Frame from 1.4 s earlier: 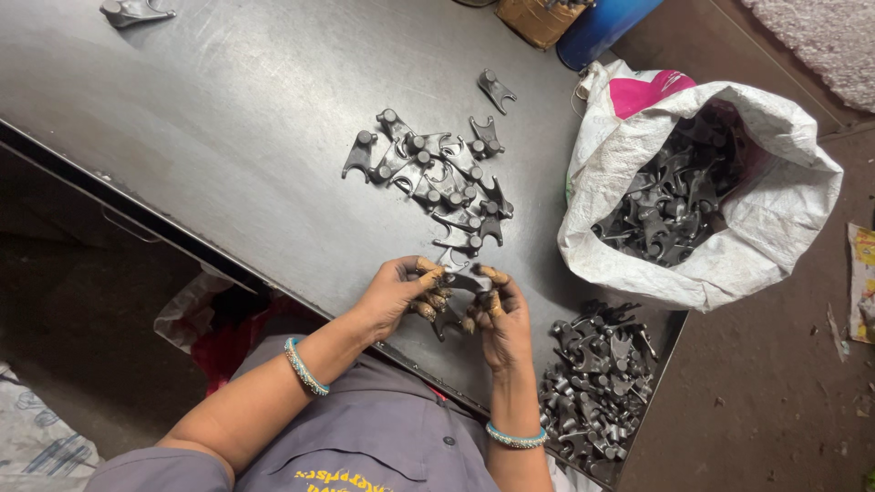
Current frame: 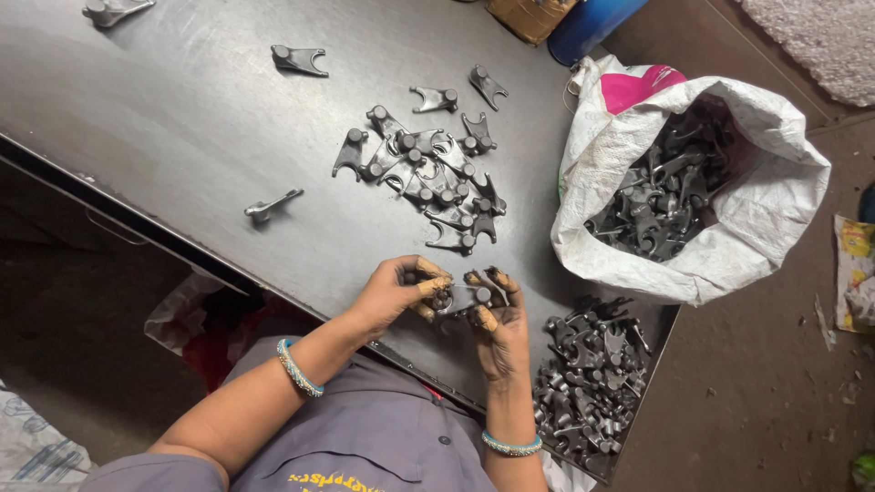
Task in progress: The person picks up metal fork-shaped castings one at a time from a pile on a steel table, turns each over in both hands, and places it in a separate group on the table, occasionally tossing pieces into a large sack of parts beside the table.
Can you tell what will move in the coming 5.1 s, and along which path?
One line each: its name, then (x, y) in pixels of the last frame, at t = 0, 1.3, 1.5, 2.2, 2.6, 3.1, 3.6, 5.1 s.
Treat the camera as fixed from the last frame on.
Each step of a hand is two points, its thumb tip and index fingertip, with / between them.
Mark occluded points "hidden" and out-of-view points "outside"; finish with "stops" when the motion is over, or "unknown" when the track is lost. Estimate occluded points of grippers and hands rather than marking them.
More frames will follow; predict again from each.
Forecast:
metal fork casting: (271, 206) (294, 204) (337, 223) (404, 252) (424, 252) (442, 246) (481, 276) hidden
metal fork casting: (451, 239) (451, 239) (451, 239) (450, 235) (478, 265) (653, 412) outside hidden
left hand: (440, 283)/(446, 279) (317, 222)/(295, 193) (359, 241)/(339, 212) (409, 272)/(406, 237) (435, 272)/(422, 237) (452, 258)/(442, 240) (467, 257)/(472, 261) (442, 260)/(433, 223)
right hand: (482, 311)/(499, 276) (442, 314)/(472, 290) (473, 317)/(498, 293) (452, 251)/(475, 224) (475, 274)/(500, 262) (639, 418)/(672, 427) outside (564, 267)/(582, 254)

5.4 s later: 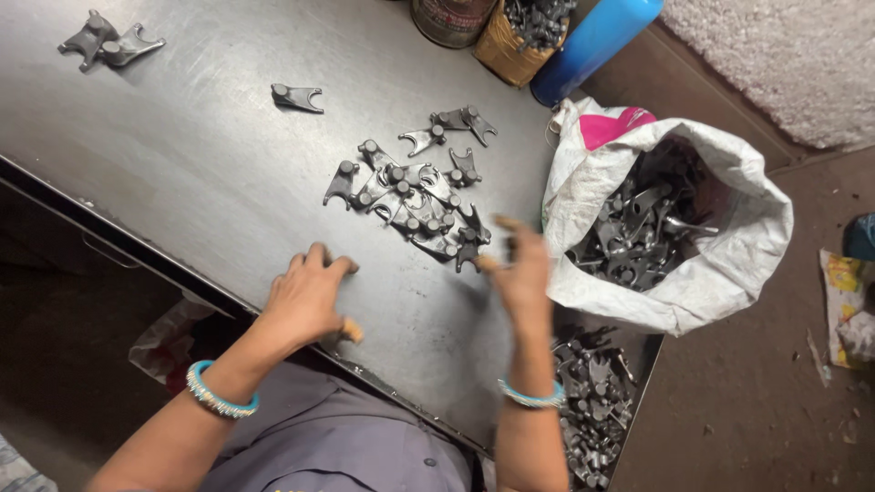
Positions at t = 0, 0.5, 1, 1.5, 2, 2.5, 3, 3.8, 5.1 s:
metal fork casting: (340, 183) (340, 183) (340, 183) (340, 183) (340, 183) (346, 186) (383, 244) hidden hidden
metal fork casting: (468, 250) (497, 283) (491, 309) (472, 311) outside hidden hidden hidden hidden
metal fork casting: hidden (362, 334) (434, 278) (433, 283) (432, 288) (432, 288) (466, 297) (461, 318) hidden
metal fork casting: hidden (442, 260) (442, 260) (442, 260) (442, 260) (442, 260) (442, 260) (442, 260) (472, 299)
left hand: (353, 329)/(352, 268) (358, 333)/(358, 285) (456, 279)/(457, 274) (454, 302)/(454, 298) (341, 209)/(331, 135) (353, 210)/(362, 143) (386, 270)/(388, 212) (446, 314)/(453, 300) (423, 287)/(425, 270)
right hand: (475, 262)/(498, 218) (471, 297)/(492, 269) (504, 323)/(523, 293) (484, 318)/(486, 306) outside (540, 335)/(552, 325) (457, 308)/(474, 286) (481, 330)/(491, 303) (464, 315)/(487, 309)

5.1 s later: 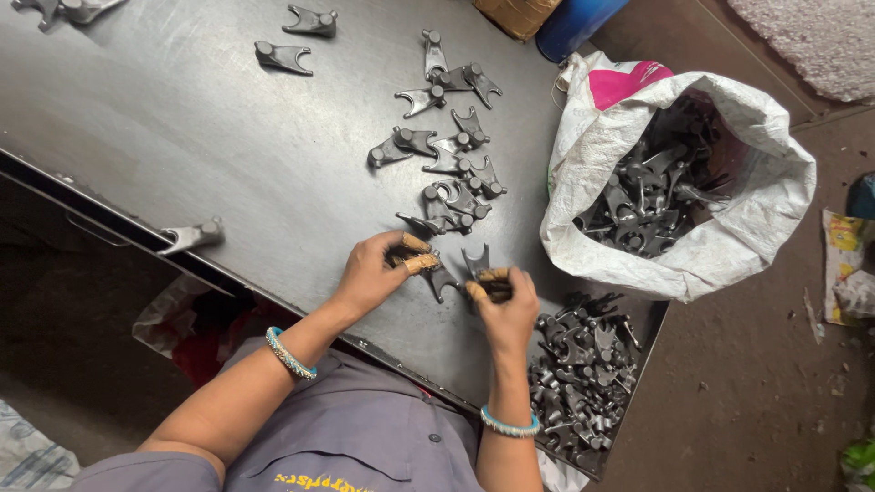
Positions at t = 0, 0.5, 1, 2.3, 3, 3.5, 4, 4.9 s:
metal fork casting: (477, 269) (472, 292) (528, 279) hidden hidden hidden hidden hidden
metal fork casting: hidden hidden hidden (459, 205) (437, 275) (444, 275) (447, 265) (482, 297)
left hand: (425, 258)/(427, 241) (454, 282)/(465, 252) (432, 268)/(420, 246) (416, 227)/(420, 218) (430, 256)/(440, 258) (423, 249)/(435, 258) (427, 291)/(413, 241) (422, 267)/(428, 227)
right hand: (467, 285)/(491, 278) (493, 302)/(491, 288) (548, 286)/(542, 254) (449, 225)/(459, 188) (457, 287)/(463, 257) (458, 298)/(464, 280) (469, 281)/(472, 249) (508, 308)/(495, 296)

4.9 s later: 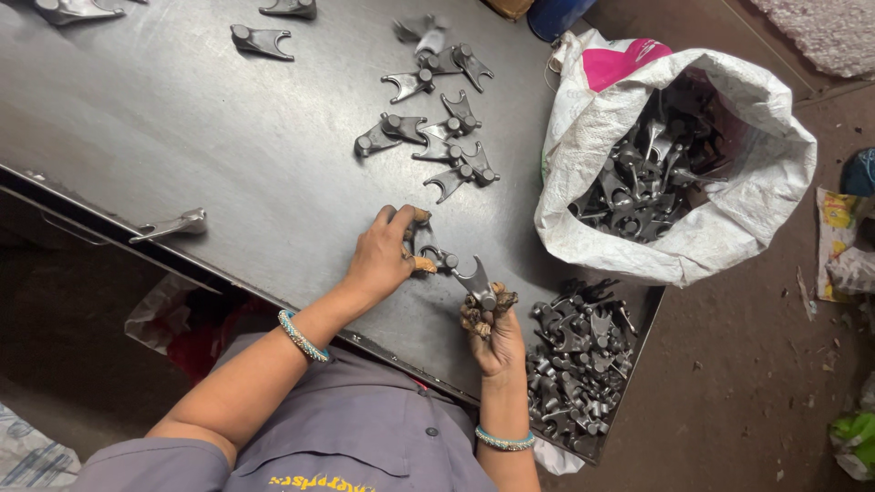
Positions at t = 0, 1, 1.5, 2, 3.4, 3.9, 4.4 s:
metal fork casting: (174, 225) (174, 225) (174, 225) (174, 225) (174, 225) (185, 223) (197, 221)
metal fork casting: (440, 258) (452, 282) (475, 289) hidden hidden hidden hidden
metal fork casting: (412, 232) (419, 242) (421, 244) (434, 246) (480, 297) outside hidden
left hand: (416, 256)/(421, 215) (433, 219)/(434, 205) (422, 223)/(422, 210) (398, 222)/(400, 212) (470, 293)/(464, 287) unknown
right hand: (504, 295)/(490, 283) (455, 295)/(479, 274) (491, 301)/(484, 286) (427, 263)/(446, 222) (494, 305)/(499, 301) (642, 474)/outside (651, 440)/(655, 447)

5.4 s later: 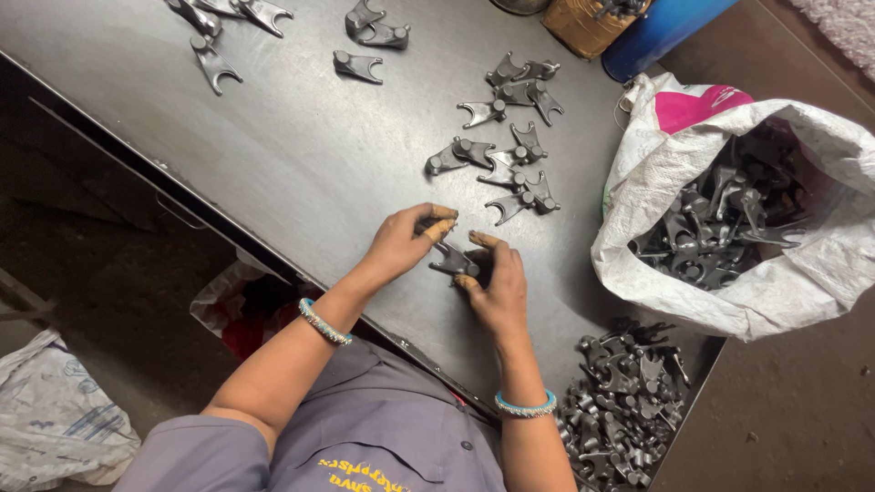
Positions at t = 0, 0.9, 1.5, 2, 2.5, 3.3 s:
metal fork casting: (357, 66) (357, 66) (357, 66) (357, 66) (377, 85) hidden
metal fork casting: (453, 260) (504, 307) (560, 295) (563, 304) (565, 312) hidden
metal fork casting: (386, 36) (386, 36) (386, 36) (386, 36) (409, 52) hidden
metal fork casting: (362, 16) (362, 16) (362, 16) (362, 16) (387, 37) hidden
left hand: (447, 227)/(450, 215) (478, 282)/(483, 286) (419, 158)/(385, 113) outside (420, 52)/(415, 17) outside
right hand: (458, 280)/(477, 239) (533, 316)/(518, 310) (561, 289)/(561, 284) unknown

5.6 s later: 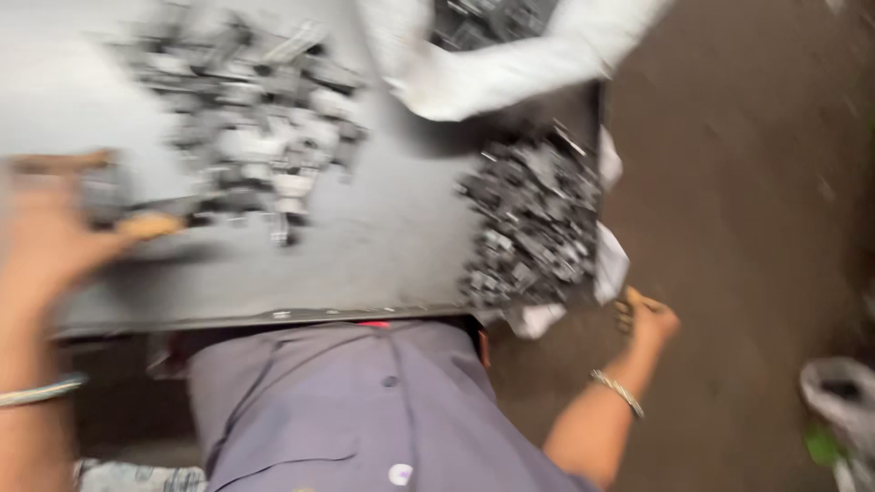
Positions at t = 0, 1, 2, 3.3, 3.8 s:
left hand: (195, 254)/(121, 161) (297, 191)/(231, 123) (310, 203)/(295, 174) (321, 210)/(301, 178) (315, 207)/(293, 181)
right hand: (629, 277)/(631, 286) (399, 207)/(408, 158) (447, 132)/(433, 116) (410, 198)/(414, 175) (430, 107)/(425, 65)

